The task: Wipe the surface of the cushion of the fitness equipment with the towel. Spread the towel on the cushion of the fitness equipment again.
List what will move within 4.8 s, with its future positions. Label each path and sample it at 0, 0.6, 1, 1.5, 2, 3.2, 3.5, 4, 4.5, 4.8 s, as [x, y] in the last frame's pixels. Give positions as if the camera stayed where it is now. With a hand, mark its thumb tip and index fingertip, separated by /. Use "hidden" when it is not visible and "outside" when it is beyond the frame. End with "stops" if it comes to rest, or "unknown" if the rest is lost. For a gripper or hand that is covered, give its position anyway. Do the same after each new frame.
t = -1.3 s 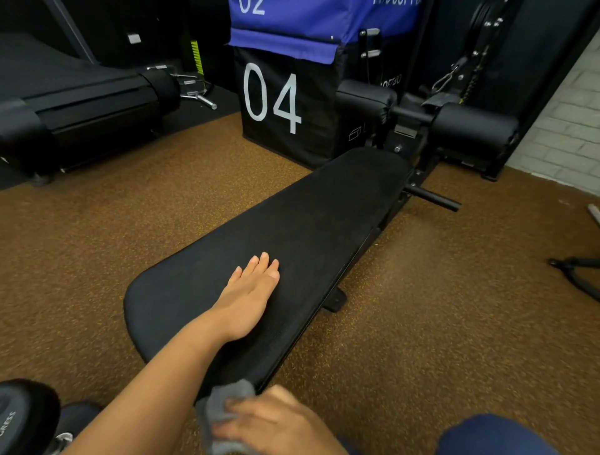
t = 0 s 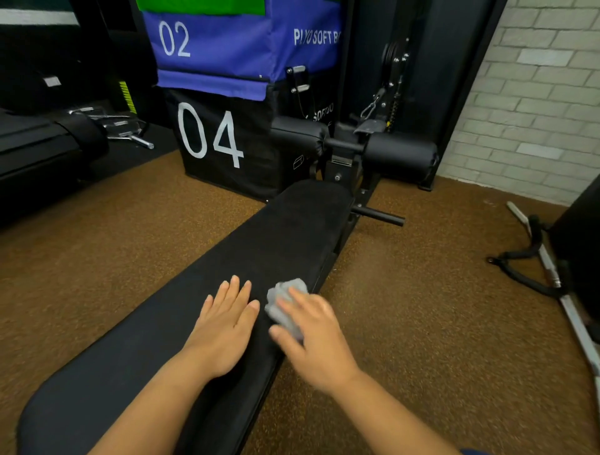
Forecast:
gray towel: [285, 305] [315, 277] [326, 251] [322, 223] [338, 205] [352, 202] [351, 221] [374, 176] [350, 197] [341, 180]
left hand: [253, 301]/[250, 277] [287, 287]/[277, 262] [300, 255]/[294, 235] [312, 236]/[306, 217] [317, 236]/[307, 214] [343, 198]/[339, 184] [342, 195]/[340, 180] [344, 193]/[342, 181] [346, 180]/[345, 184] [342, 154]/[340, 158]
right hand: [275, 321]/[273, 295] [322, 276]/[312, 266] [334, 248]/[328, 236] [329, 225]/[324, 222] [343, 208]/[342, 199] [351, 193]/[352, 198] [356, 199]/[350, 214] [375, 167]/[373, 156] [356, 176]/[350, 185] [351, 182]/[350, 183]

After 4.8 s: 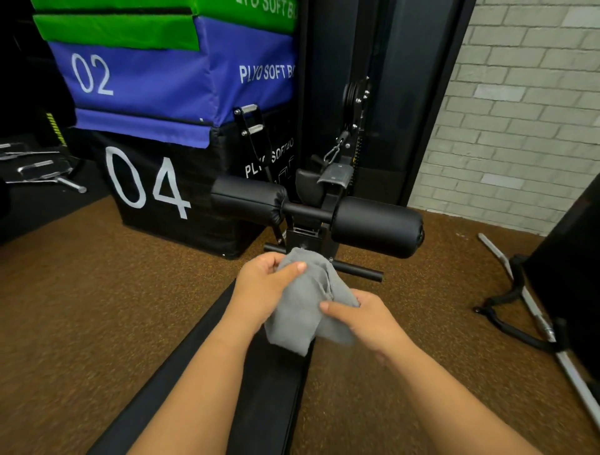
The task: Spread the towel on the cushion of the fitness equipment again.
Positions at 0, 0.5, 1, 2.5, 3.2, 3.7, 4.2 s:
gray towel: [306, 300] [356, 322] [384, 293] [385, 222] [378, 225] stops
left hand: [304, 261]/[302, 267] [326, 257]/[313, 242] [375, 279]/[378, 276] [367, 189]/[361, 191] [377, 203]/[382, 196] [374, 245]/[382, 197] [372, 245]/[379, 194]
right hand: [320, 303]/[319, 297] [350, 270]/[347, 280] [414, 221]/[379, 241] [417, 203]/[418, 195] [386, 214]/[386, 201] [375, 238]/[384, 193] [371, 243]/[385, 196]

